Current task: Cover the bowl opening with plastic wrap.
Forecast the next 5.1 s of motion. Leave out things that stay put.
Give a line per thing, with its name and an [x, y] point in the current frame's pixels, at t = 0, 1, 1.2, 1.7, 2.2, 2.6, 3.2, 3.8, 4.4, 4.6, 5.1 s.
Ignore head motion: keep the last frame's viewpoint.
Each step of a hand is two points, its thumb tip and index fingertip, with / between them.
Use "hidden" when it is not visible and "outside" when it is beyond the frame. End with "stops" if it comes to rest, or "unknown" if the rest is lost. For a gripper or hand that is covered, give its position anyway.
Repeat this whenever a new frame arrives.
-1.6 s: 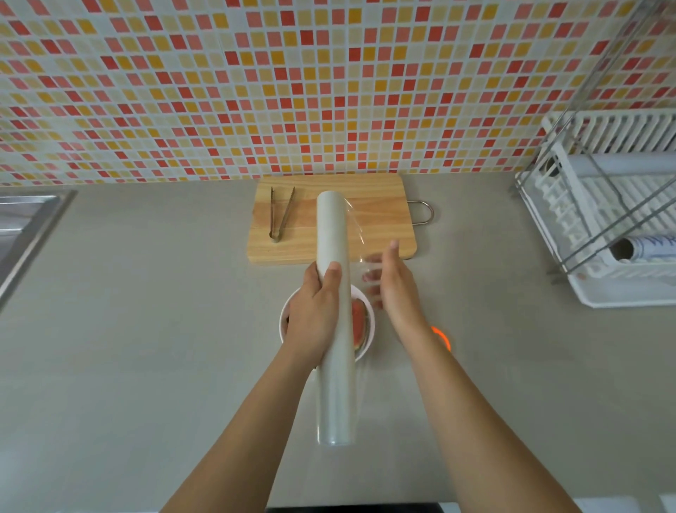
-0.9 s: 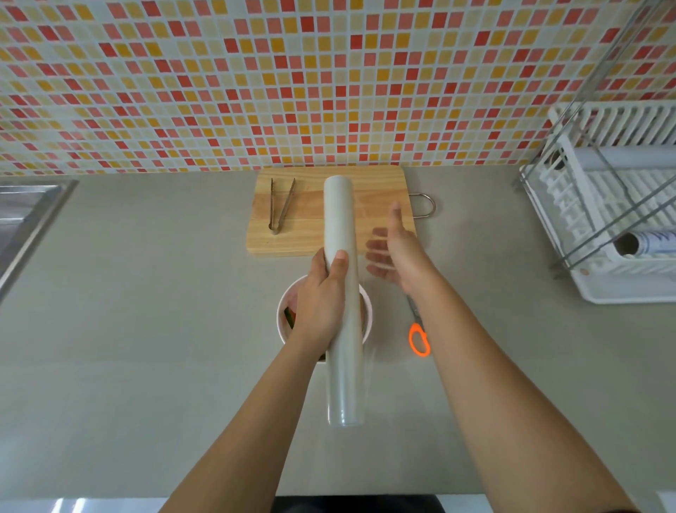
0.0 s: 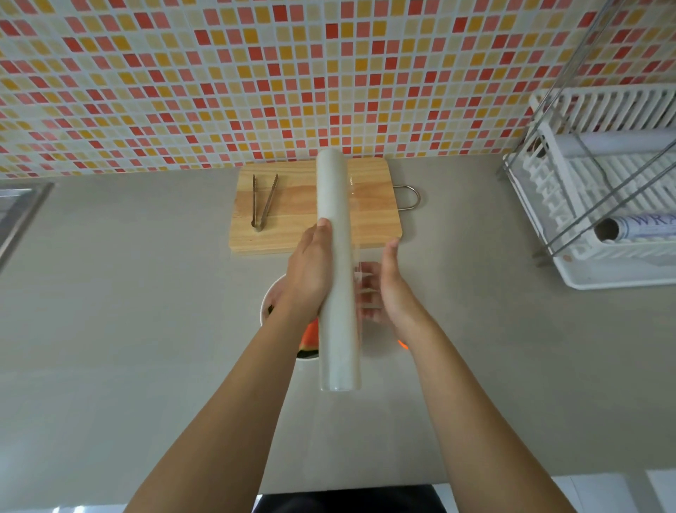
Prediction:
roll of plastic wrap: [337, 270] [327, 287] [325, 292] [329, 278] [336, 263] [340, 293] [312, 300] [301, 306] [315, 311] stops
left hand: [324, 217]/[333, 233] [318, 245]/[317, 257] [318, 254]/[323, 276] [326, 239]/[326, 267] [329, 222]/[327, 256] [335, 253]/[331, 280] [324, 266]/[300, 275] [325, 280]/[290, 288] [324, 272]/[300, 288] [327, 280]/[303, 294] [326, 281]/[297, 292]
right hand: [387, 238]/[347, 274] [376, 252]/[367, 275] [375, 264]/[366, 285] [384, 255]/[345, 298] [385, 276]/[375, 308] [366, 273]/[345, 302] [362, 277]/[352, 296] [363, 282]/[351, 299] [356, 237]/[352, 245] [370, 238]/[362, 246] [348, 219]/[343, 231]

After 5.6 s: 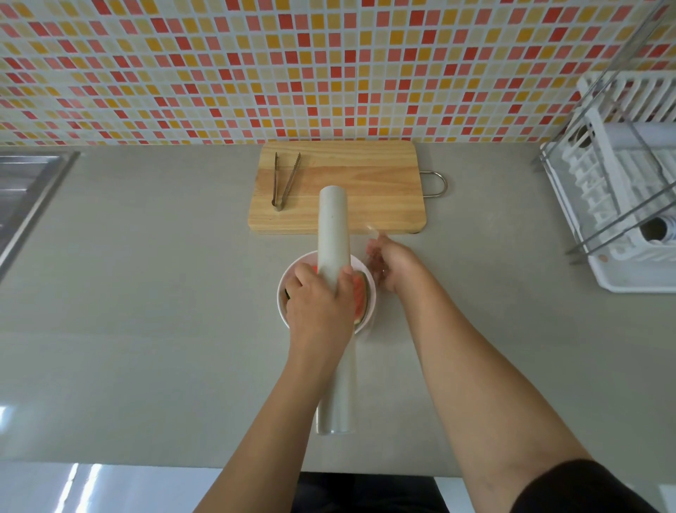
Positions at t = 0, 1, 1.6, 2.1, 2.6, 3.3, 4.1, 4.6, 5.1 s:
roll of plastic wrap: [335, 303] [293, 299] [257, 293] [249, 303] [264, 302] [287, 283] [273, 281] [269, 283] [269, 271]
white bowl of watermelon slices: [326, 295] [317, 299] [316, 296] [316, 297] [322, 293] [344, 278] stops
left hand: [343, 264]/[316, 275] [275, 257]/[289, 280] [258, 265]/[273, 292] [264, 284]/[249, 291] [270, 280]/[260, 274] [293, 261]/[282, 256] [278, 267]/[266, 272] [276, 288]/[276, 296] [275, 305]/[267, 301]
right hand: [376, 235]/[364, 248] [359, 267]/[342, 256] [360, 267]/[344, 258] [361, 267]/[350, 260] [370, 264]/[355, 262] [397, 250]/[377, 240] [389, 253]/[373, 260] [392, 254]/[377, 258] [392, 253]/[381, 260]

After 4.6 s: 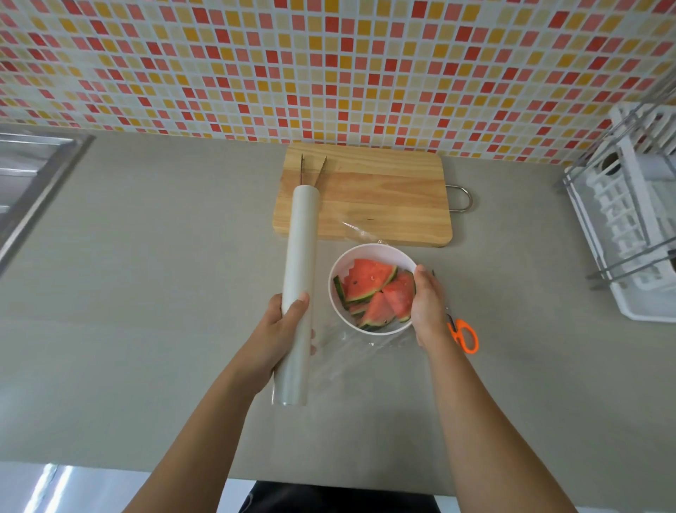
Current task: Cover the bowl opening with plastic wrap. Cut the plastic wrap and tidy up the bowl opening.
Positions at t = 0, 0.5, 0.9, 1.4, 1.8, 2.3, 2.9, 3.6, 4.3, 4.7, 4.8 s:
roll of plastic wrap: [299, 290] [299, 277] [303, 263] [299, 254] [300, 257] [302, 256] [302, 256] [300, 255] [299, 264] stops
white bowl of watermelon slices: [375, 289] [374, 289] [377, 267] [376, 262] stops
orange-handled scissors: [451, 318] [451, 318] [451, 318] [451, 318] [451, 318] [451, 318] [455, 321] [359, 334] [310, 485] [300, 468] [301, 452]
left hand: [308, 295]/[304, 303] [306, 313]/[294, 308] [308, 303]/[302, 308] [301, 311]/[303, 319] [296, 312]/[293, 327] [298, 313]/[294, 333] [298, 311]/[290, 338] [296, 309]/[295, 327] [299, 310]/[300, 329] stops
right hand: [420, 267]/[403, 270] [421, 267]/[408, 273] [418, 245]/[401, 251] [417, 242]/[401, 245] [416, 240]/[401, 243] [452, 238]/[405, 241] [456, 326]/[464, 323] [343, 324]/[348, 310] [294, 454]/[299, 468] [291, 436]/[298, 450] [291, 428]/[297, 431]

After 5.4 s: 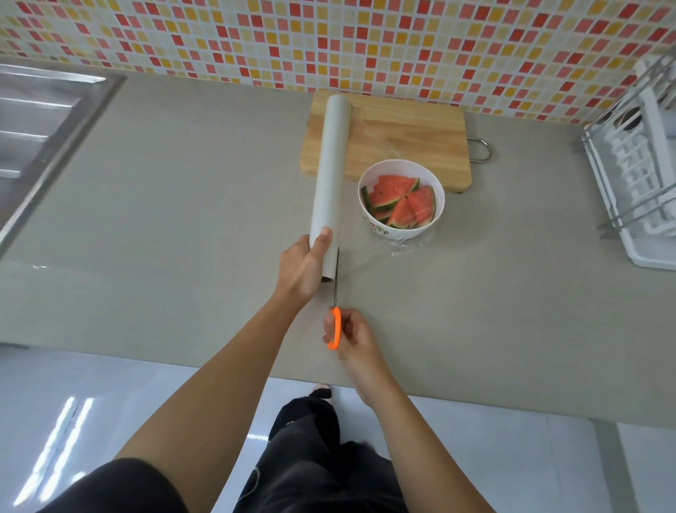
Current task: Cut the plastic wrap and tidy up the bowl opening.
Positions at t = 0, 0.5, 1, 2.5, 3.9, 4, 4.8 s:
roll of plastic wrap: [330, 185] [329, 186] [329, 186] [306, 198] [293, 202] [293, 203] [287, 202]
orange-handled scissors: [336, 304] [339, 280] [343, 254] [325, 189] [317, 211] [319, 196] [319, 160]
left hand: [324, 228]/[323, 258] [324, 227]/[322, 257] [323, 230]/[329, 254] [290, 237]/[299, 255] [268, 237]/[283, 253] [269, 236]/[284, 255] [262, 238]/[272, 258]
right hand: [324, 330]/[324, 320] [330, 292]/[330, 301] [335, 264]/[333, 275] [312, 188]/[313, 210] [305, 206]/[309, 229] [309, 196]/[311, 215] [311, 159]/[311, 178]

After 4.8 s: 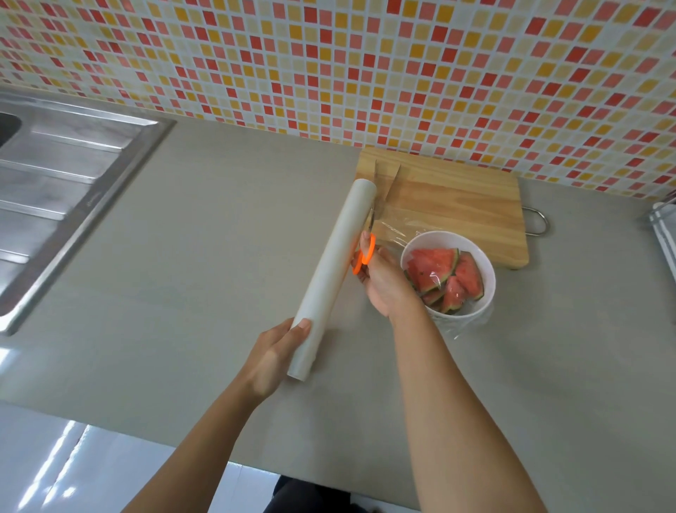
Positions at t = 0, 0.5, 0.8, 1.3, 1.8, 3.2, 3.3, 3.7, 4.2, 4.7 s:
roll of plastic wrap: [333, 275] [315, 282] [292, 281] [285, 271] stops
white bowl of watermelon slices: [448, 275] [448, 275] [448, 275] [448, 275] [448, 275] [435, 303] stops
orange-handled scissors: [370, 232] [364, 224] [356, 232] [325, 303] [324, 312] [334, 306] stops
clear sheet of plastic wrap: hidden hidden [443, 274] [443, 274] [443, 274] [435, 300] [435, 300] [431, 300] [433, 296] [437, 297]
left hand: [307, 322]/[314, 340] [285, 331]/[293, 347] [260, 335]/[274, 351] [262, 306]/[261, 308] [271, 317]/[260, 314] [389, 235]/[408, 270] [392, 236]/[407, 273] [392, 251]/[383, 281] [387, 254]/[382, 276] [388, 249]/[384, 269]
right hand: [361, 230]/[360, 250] [354, 226]/[354, 240] [346, 233]/[344, 243] [320, 307]/[333, 309] [317, 318]/[334, 314] [527, 270]/[497, 304] [509, 243]/[473, 277] [468, 253]/[464, 268] [455, 245]/[449, 269] [484, 239]/[463, 246]

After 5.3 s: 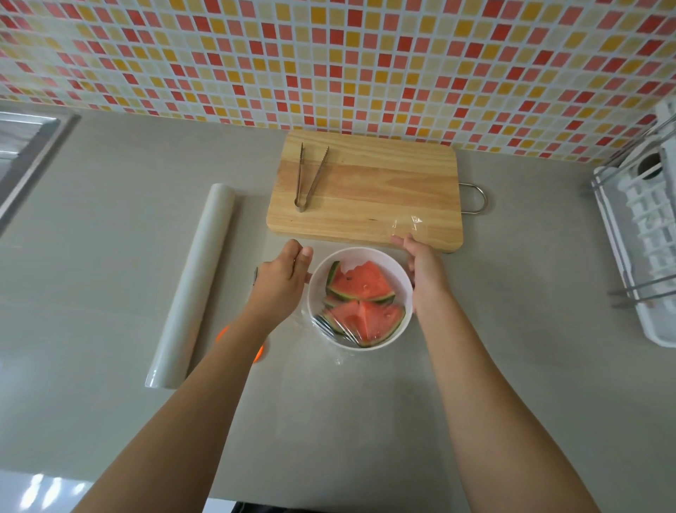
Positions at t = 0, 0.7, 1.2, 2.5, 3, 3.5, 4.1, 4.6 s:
left hand: [304, 247]/[300, 269] [313, 272]/[308, 268] [300, 258]/[309, 273] [272, 293]/[288, 307] [278, 292]/[287, 305] [293, 290]/[303, 294] [293, 292]/[302, 295] [298, 287]/[297, 294]
right hand: [401, 235]/[385, 239] [409, 270]/[396, 246] [394, 258]/[390, 261] [419, 264]/[413, 281] [417, 277]/[408, 285] [429, 275]/[423, 277] [436, 257]/[397, 242] [425, 247]/[381, 253]

